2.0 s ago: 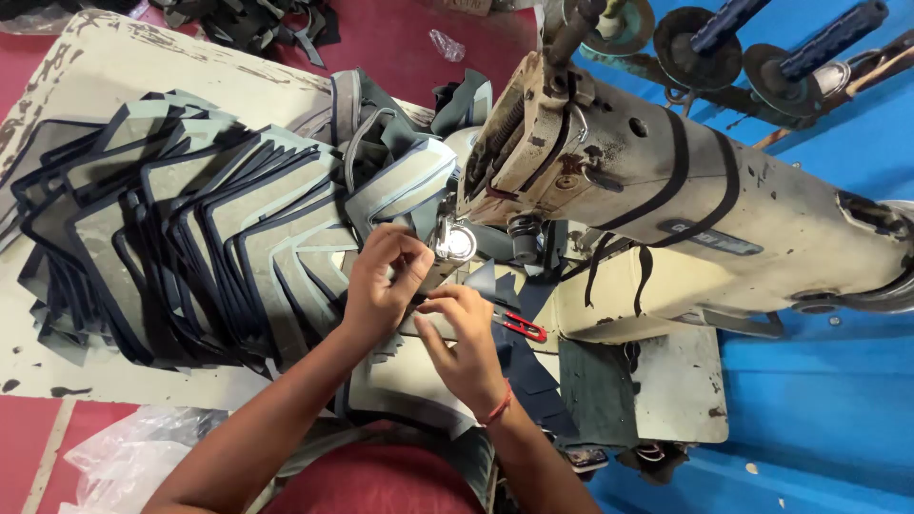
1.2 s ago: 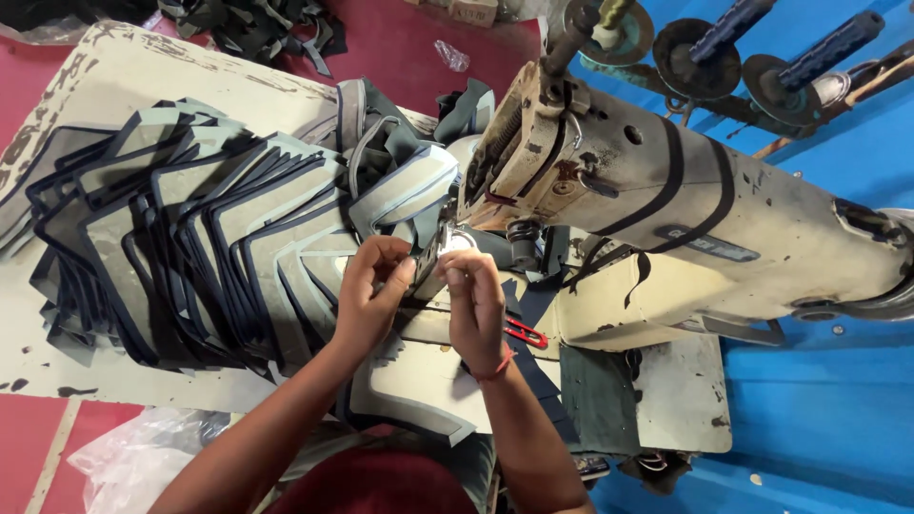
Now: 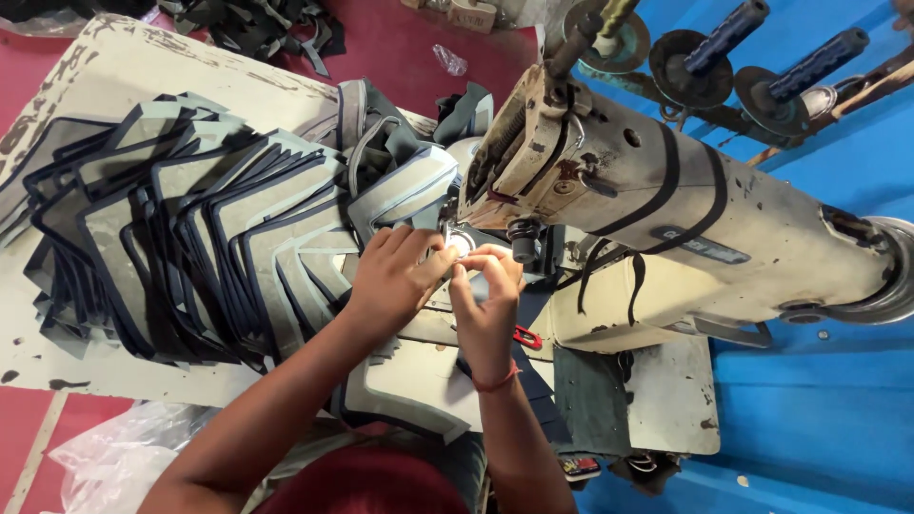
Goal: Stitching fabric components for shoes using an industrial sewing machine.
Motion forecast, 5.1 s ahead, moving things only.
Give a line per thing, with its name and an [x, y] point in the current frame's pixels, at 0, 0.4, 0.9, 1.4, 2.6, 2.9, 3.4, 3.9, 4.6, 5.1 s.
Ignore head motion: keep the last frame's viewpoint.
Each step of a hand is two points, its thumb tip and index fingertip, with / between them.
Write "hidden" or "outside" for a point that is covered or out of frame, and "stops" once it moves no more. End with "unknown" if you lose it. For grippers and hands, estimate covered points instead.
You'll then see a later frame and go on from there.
red thread snips: [527, 338] [527, 338] [527, 338] [521, 341] [588, 382] stops
grey shoe panel with navy trim: [393, 405] [393, 405] [393, 405] [393, 405] [368, 381] [366, 379] [367, 393] [352, 358] [382, 320] [421, 296]
shiny metal bobbin cover: hidden hidden hidden [471, 322] [464, 320] [493, 251] [470, 252] stops
left hand: [442, 275]/[458, 251] [447, 259]/[449, 240] [449, 267]/[454, 249] [426, 341]/[424, 324] [363, 316]/[334, 287] [359, 326]/[339, 310] [367, 337]/[358, 318] [354, 308]/[358, 282] [383, 283]/[417, 235] [422, 259]/[452, 202]
right hand: [455, 270]/[460, 266] [452, 297]/[500, 221] [410, 340]/[427, 292] [531, 360]/[535, 342] [457, 331]/[479, 316] [506, 255]/[512, 250] [493, 250]/[486, 241] [486, 243]/[476, 239] [416, 312]/[401, 303] [436, 297]/[428, 305]

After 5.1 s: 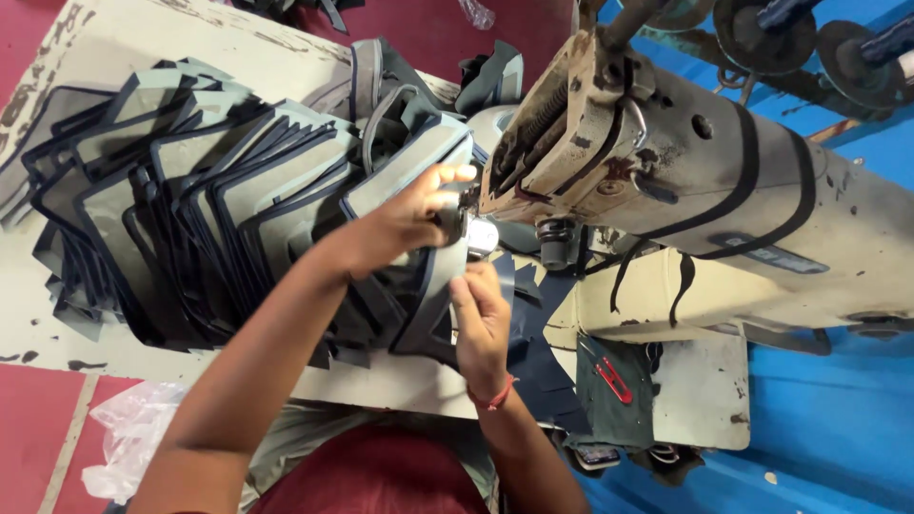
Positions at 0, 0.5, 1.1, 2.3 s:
left hand: [437, 242]/[472, 179] [444, 239]/[441, 213] [471, 207]/[472, 187] [437, 257]/[446, 229]
right hand: [452, 283]/[443, 291] [448, 302]/[443, 313] [460, 298]/[449, 312] [442, 311]/[434, 325]

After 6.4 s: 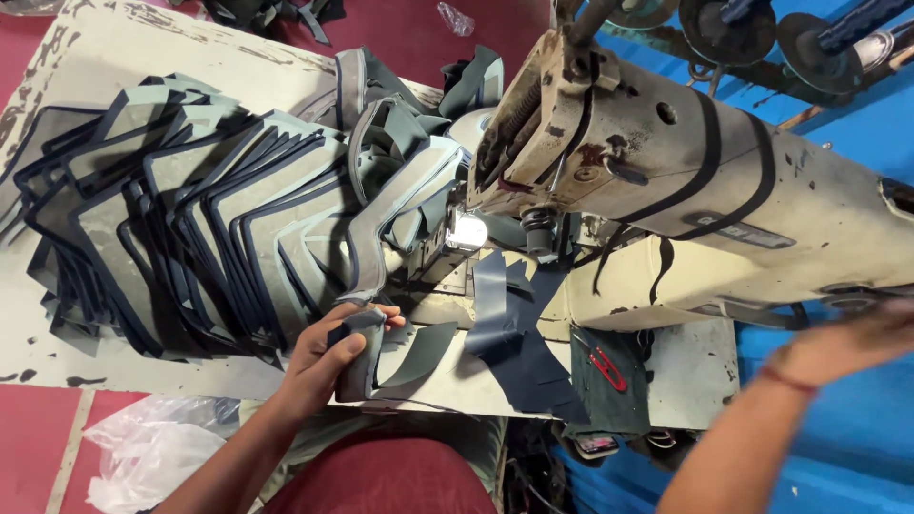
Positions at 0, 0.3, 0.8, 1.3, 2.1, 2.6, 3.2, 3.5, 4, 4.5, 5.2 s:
red thread snips: [606, 366] [606, 366] [606, 366] [606, 366] [606, 366] [600, 366] [397, 405] [388, 402] [502, 317] [485, 337] [403, 375]
grey shoe panel with navy trim: [361, 357] [377, 364] [375, 364] [366, 393] [323, 393] [349, 399] [334, 404] [337, 398] [339, 370] [317, 378] [336, 383]
left hand: [357, 339]/[387, 325] [373, 341]/[406, 339] [372, 324]/[405, 320] [371, 350]/[397, 354] [317, 366]/[341, 377] [341, 379]/[387, 357] [327, 364]/[384, 328] [329, 360]/[387, 326] [352, 340]/[369, 340] [314, 346]/[365, 344] [337, 357]/[399, 321]
right hand: [866, 311]/[894, 311] [469, 320]/[483, 297] [398, 307]/[417, 314] [404, 351]/[423, 360] [481, 330]/[486, 317] [595, 372]/[606, 366] [416, 378]/[386, 395] [400, 368]/[370, 398] [533, 287]/[496, 296] [503, 310]/[473, 326] [416, 348]/[389, 380]

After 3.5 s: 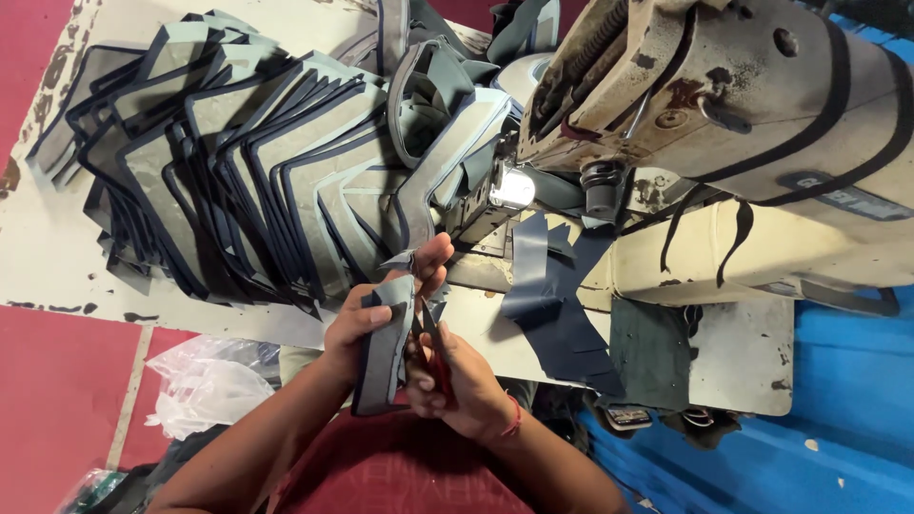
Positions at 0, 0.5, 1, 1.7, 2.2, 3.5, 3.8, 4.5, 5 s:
red thread snips: [436, 357] [561, 277] [533, 299] [452, 331] [449, 329] [572, 266] [598, 233] [595, 211] [577, 197]
grey shoe panel with navy trim: [384, 350] [379, 323] [361, 328] [384, 334] [385, 336] [416, 340] stops
left hand: [378, 310]/[435, 280] [394, 293]/[409, 295] [360, 296]/[409, 297] [387, 307]/[449, 275] [384, 321]/[429, 317] [498, 206]/[482, 197] [467, 226]/[463, 225] [491, 233]/[486, 227] [502, 200]/[501, 191]
right hand: [444, 324]/[412, 352] [593, 248]/[550, 256] [550, 273]/[517, 287] [462, 305]/[433, 336] [463, 310]/[442, 338] [556, 271]/[561, 247] [576, 236]/[589, 227] [606, 201]/[606, 198] [602, 191]/[603, 188]

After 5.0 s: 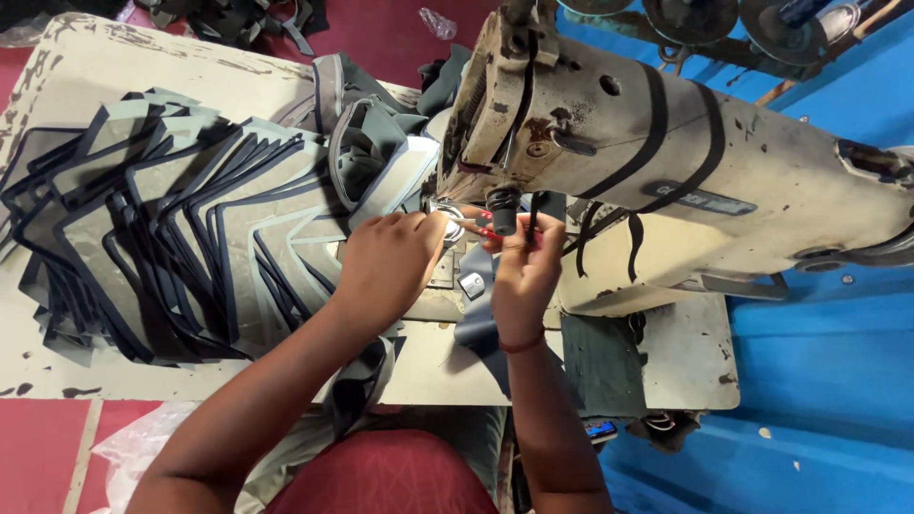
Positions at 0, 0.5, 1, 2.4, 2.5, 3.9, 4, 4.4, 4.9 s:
red thread snips: [488, 234] [528, 252] [450, 301] [470, 274] [467, 279] [517, 267] [526, 284] [490, 279] [466, 259]
small dark bobbin: [448, 224] [450, 225] [369, 227] [260, 260] [283, 269] [321, 298] stops
left hand: [431, 243]/[428, 235] [431, 241]/[435, 220] [354, 238]/[373, 224] [236, 269]/[253, 258] [266, 277]/[283, 266] [299, 296]/[321, 295] [301, 296]/[322, 296] [306, 296]/[325, 298] [303, 299]/[322, 304]
right hand: [520, 225]/[522, 223] [542, 255]/[549, 242] [452, 305]/[454, 296] [454, 280]/[481, 265] [450, 281]/[480, 268] [531, 278]/[512, 272] [546, 286]/[519, 292] [481, 270]/[483, 281] [445, 247]/[449, 247]

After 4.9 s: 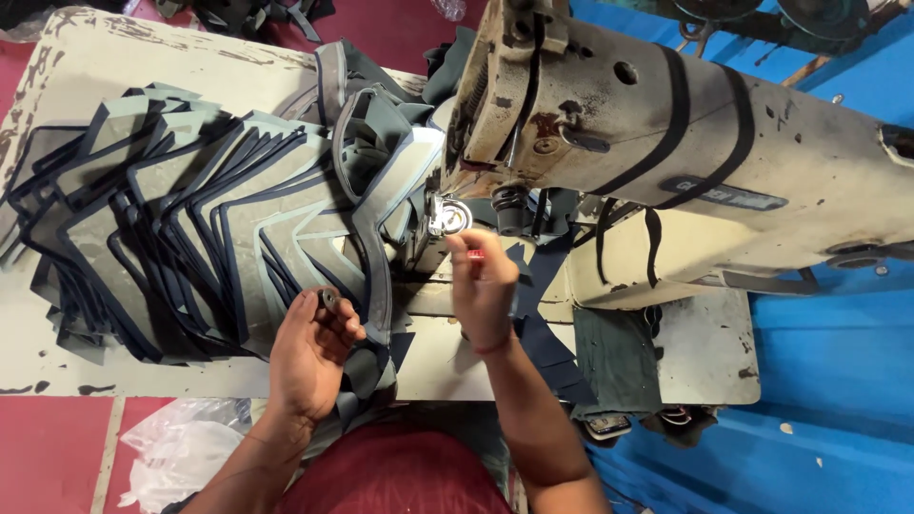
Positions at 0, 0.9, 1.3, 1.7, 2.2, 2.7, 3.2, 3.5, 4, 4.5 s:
red thread snips: [474, 254] [473, 305] [509, 290] [482, 213] [536, 280] [478, 317] [520, 341] [628, 355] [618, 361] [618, 361]
small dark bobbin: [328, 298] [443, 297] [461, 287] [449, 219] stops
left hand: [307, 296]/[327, 300] [424, 314]/[428, 283] [407, 300]/[405, 285] [434, 308]/[436, 300] [496, 292]/[505, 267] [426, 343]/[433, 320] [468, 394]/[486, 384] [538, 486]/[584, 475] [456, 214]/[427, 170] [432, 237]/[431, 234]
right hand: [451, 241]/[456, 242] [440, 302]/[439, 288] [464, 283]/[469, 274] [455, 211]/[463, 209] [561, 262]/[530, 266] [474, 331]/[476, 320] [537, 326]/[518, 332] [611, 342]/[629, 340] outside outside

